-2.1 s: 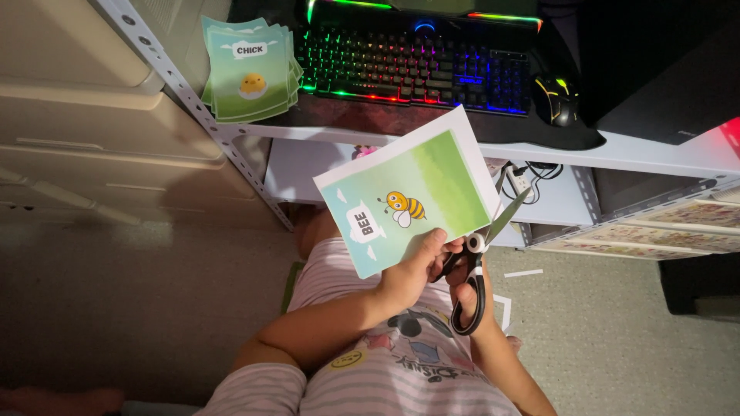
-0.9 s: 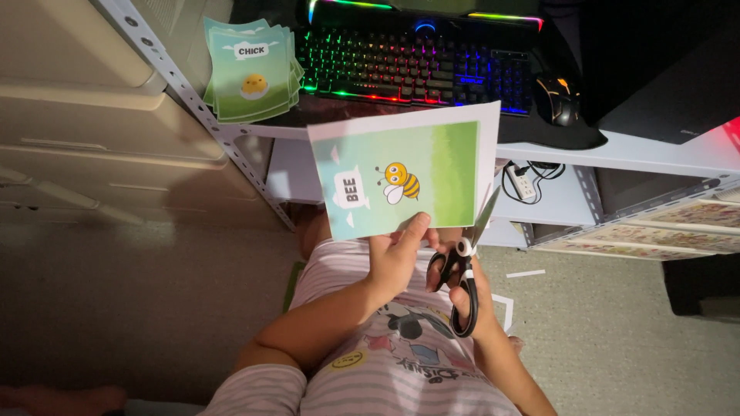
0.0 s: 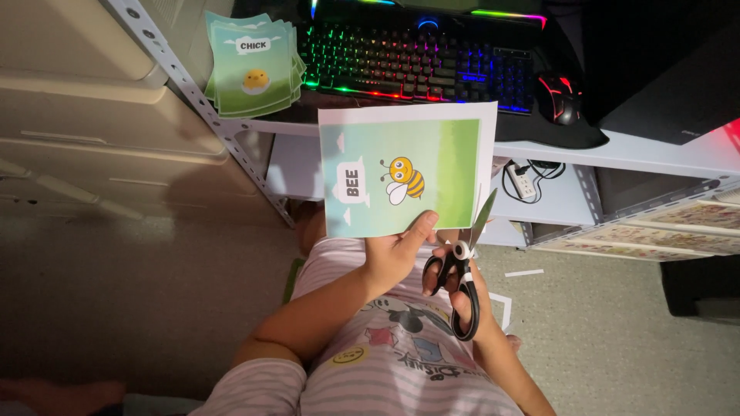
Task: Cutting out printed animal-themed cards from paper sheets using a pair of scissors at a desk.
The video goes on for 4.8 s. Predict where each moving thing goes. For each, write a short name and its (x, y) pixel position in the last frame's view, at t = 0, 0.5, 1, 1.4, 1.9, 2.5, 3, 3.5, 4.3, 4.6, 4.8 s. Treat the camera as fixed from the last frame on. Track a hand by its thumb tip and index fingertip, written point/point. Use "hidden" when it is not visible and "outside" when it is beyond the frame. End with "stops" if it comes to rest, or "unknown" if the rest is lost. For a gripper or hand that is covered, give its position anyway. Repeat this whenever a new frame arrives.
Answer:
bee picture card: (402, 176) (401, 176) (402, 174) (403, 174) (398, 174) (398, 177) (413, 189) (411, 191) (417, 203) (422, 211) (422, 211)
black-handled scissors: (462, 252) (461, 252) (460, 253) (459, 254) (457, 253) (455, 253) (466, 255) (463, 257) (468, 266) (475, 273) (475, 273)
left hand: (438, 215)/(437, 233) (435, 213)/(436, 233) (438, 214)/(434, 230) (437, 215)/(429, 230) (433, 214)/(431, 228) (430, 213)/(428, 220) (443, 225)/(436, 239) (439, 226)/(432, 240) (442, 241)/(438, 250) (445, 250)/(440, 262) (446, 251)/(441, 262)
right hand: (461, 299)/(437, 250) (462, 298)/(436, 251) (461, 294)/(435, 254) (459, 293)/(435, 256) (452, 292)/(432, 260) (442, 288)/(431, 262) (446, 281)/(443, 257) (443, 280)/(442, 260) (445, 274)/(446, 273) (450, 274)/(451, 265) (451, 271)/(451, 266)

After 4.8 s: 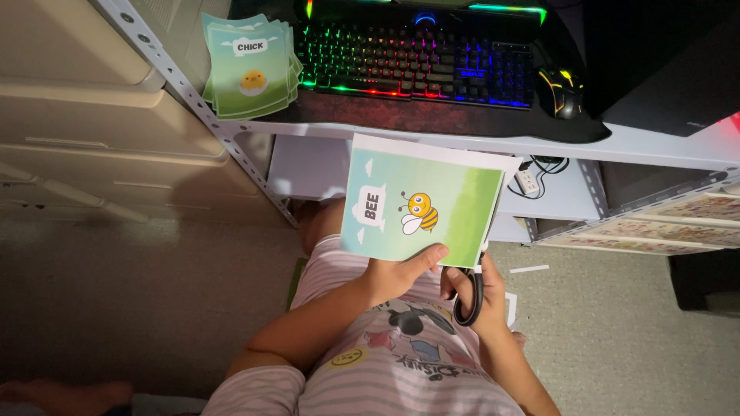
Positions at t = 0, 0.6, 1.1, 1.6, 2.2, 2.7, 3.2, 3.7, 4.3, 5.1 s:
bee picture card: (421, 209) (415, 186) (398, 158) (389, 155) (420, 185) (422, 186) (423, 186) (424, 191) (427, 190) (426, 178)
black-handled scissors: (475, 270) (482, 242) (462, 256) (456, 257) (486, 243) (491, 243) (492, 244) (496, 244) (500, 248) (490, 255)
left hand: (445, 249)/(440, 260) (430, 232)/(418, 194) (398, 206)/(322, 155) (389, 211)/(358, 164) (416, 242)/(389, 189) (416, 243)/(390, 190) (415, 243)/(391, 190) (419, 245)/(393, 194) (421, 246)/(398, 200) (422, 231)/(400, 184)
right hand: (451, 269)/(451, 264) (454, 266)/(457, 255) (443, 297)/(436, 254) (444, 299)/(429, 258) (463, 287)/(454, 275) (477, 286)/(468, 274) (477, 287)/(469, 271) (484, 281)/(469, 273) (491, 288)/(474, 272) (480, 297)/(464, 256)

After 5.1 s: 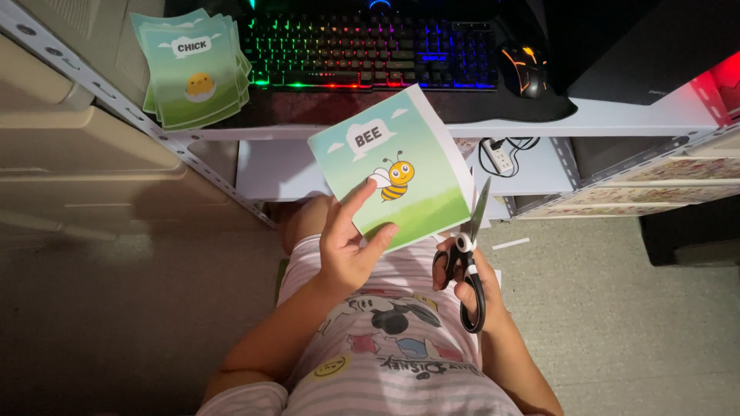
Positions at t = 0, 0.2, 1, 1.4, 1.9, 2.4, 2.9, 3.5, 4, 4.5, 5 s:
bee picture card: (391, 171) (389, 167) (393, 162) (394, 163) (395, 165) (405, 181) (397, 185) (416, 205) (422, 211) (425, 220) (429, 231)
black-handled scissors: (465, 243) (461, 246) (455, 253) (454, 255) (453, 256) (457, 258) (453, 259) (466, 270) (470, 278) (475, 272) (480, 263)
left hand: (392, 226)/(364, 180) (389, 223)/(362, 176) (384, 217)/(367, 165) (383, 219)/(370, 165) (379, 220)/(369, 169) (385, 230)/(378, 181) (389, 226)/(380, 174) (403, 240)/(399, 193) (408, 245)/(403, 194) (409, 256)/(408, 205) (412, 266)/(411, 213)
right hand: (457, 287)/(439, 245) (456, 291)/(438, 249) (455, 298)/(434, 260) (452, 296)/(433, 262) (448, 295)/(433, 268) (452, 294)/(434, 262) (437, 287)/(432, 265) (441, 280)/(443, 252) (441, 277)/(444, 257) (454, 281)/(453, 247) (448, 274)/(456, 237)

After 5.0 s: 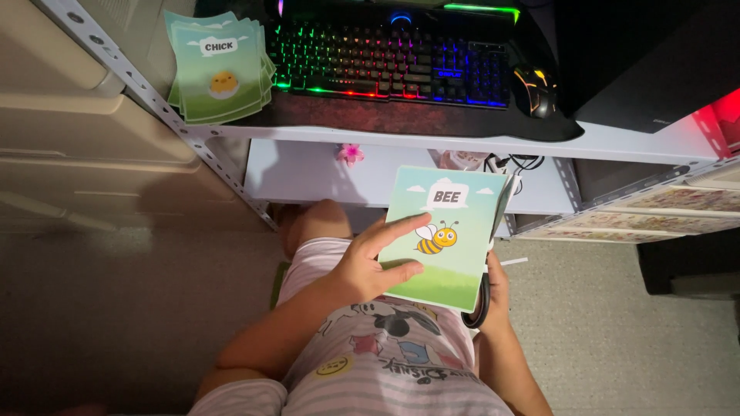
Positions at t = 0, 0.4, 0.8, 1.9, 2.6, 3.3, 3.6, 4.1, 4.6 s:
bee picture card: (441, 235) (441, 236) (443, 250) (435, 253) (433, 245) (439, 248) (438, 248) (438, 248) (432, 243)
black-handled scissors: (486, 272) (487, 268) (501, 247) (504, 247) (508, 251) (517, 258) (517, 258) stops
left hand: (421, 268)/(424, 216) (422, 269)/(426, 217) (420, 278)/(431, 231) (406, 281)/(424, 233) (395, 265)/(424, 227) (404, 264)/(440, 230) (405, 262)/(441, 230) (404, 262)/(441, 233) (406, 254)/(442, 224)
right hand: (454, 280)/(463, 245) (453, 278)/(461, 250) (467, 269)/(471, 241) (472, 277)/(486, 227) (485, 288)/(483, 260) (494, 294)/(491, 262) (493, 295)/(492, 262) (490, 293)/(491, 263) (498, 298)/(497, 272)

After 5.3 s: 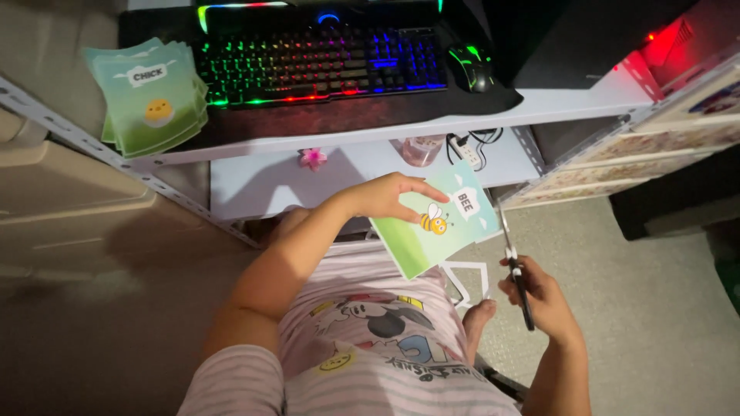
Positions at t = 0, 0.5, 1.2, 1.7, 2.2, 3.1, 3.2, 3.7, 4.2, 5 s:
bee picture card: (435, 217) (369, 153) (158, 93) (129, 97) stops
black-handled scissors: (512, 257) (457, 267) (436, 255) (450, 259) (481, 249) (457, 196) (455, 195) (462, 186) (473, 203) (417, 234)
donkey and pony printed sheet: hidden hidden hidden hidden hidden (378, 139) (377, 140) (370, 176) (336, 136) (318, 147)
left hand: (418, 219)/(447, 201) (342, 166)/(360, 143) (107, 59)/(101, 30) unknown
right hand: (504, 281)/(501, 268) (455, 279)/(450, 261) (432, 262)/(438, 253) (450, 266)/(456, 262) (477, 252)/(487, 251) (435, 196)/(435, 205) (421, 193)/(433, 191) (422, 211)/(444, 185) (452, 228)/(455, 196) (416, 275)/(398, 246)

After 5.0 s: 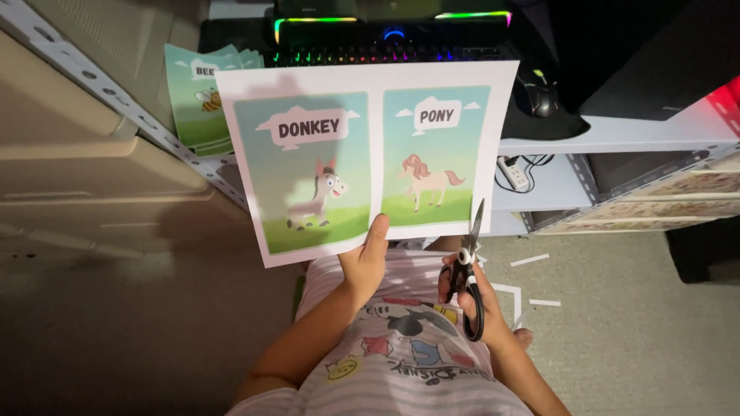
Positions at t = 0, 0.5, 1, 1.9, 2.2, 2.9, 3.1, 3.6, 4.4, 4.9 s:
black-handled scissors: (466, 255) (468, 257) (468, 263) (468, 265) (468, 265) (467, 265) (468, 265) (474, 271) (471, 272) (481, 279)
donkey and pony printed sheet: (376, 159) (387, 161) (382, 161) (381, 162) (381, 161) (377, 160) (378, 163) (399, 175) (398, 178) (408, 186)
left hand: (385, 222)/(358, 194) (390, 225)/(363, 195) (387, 226)/(362, 196) (384, 220)/(389, 226) (384, 223)/(391, 238) (380, 221)/(388, 236) (382, 221)/(390, 241) (390, 230)/(396, 250) (391, 233)/(399, 247) (395, 245)/(382, 218)

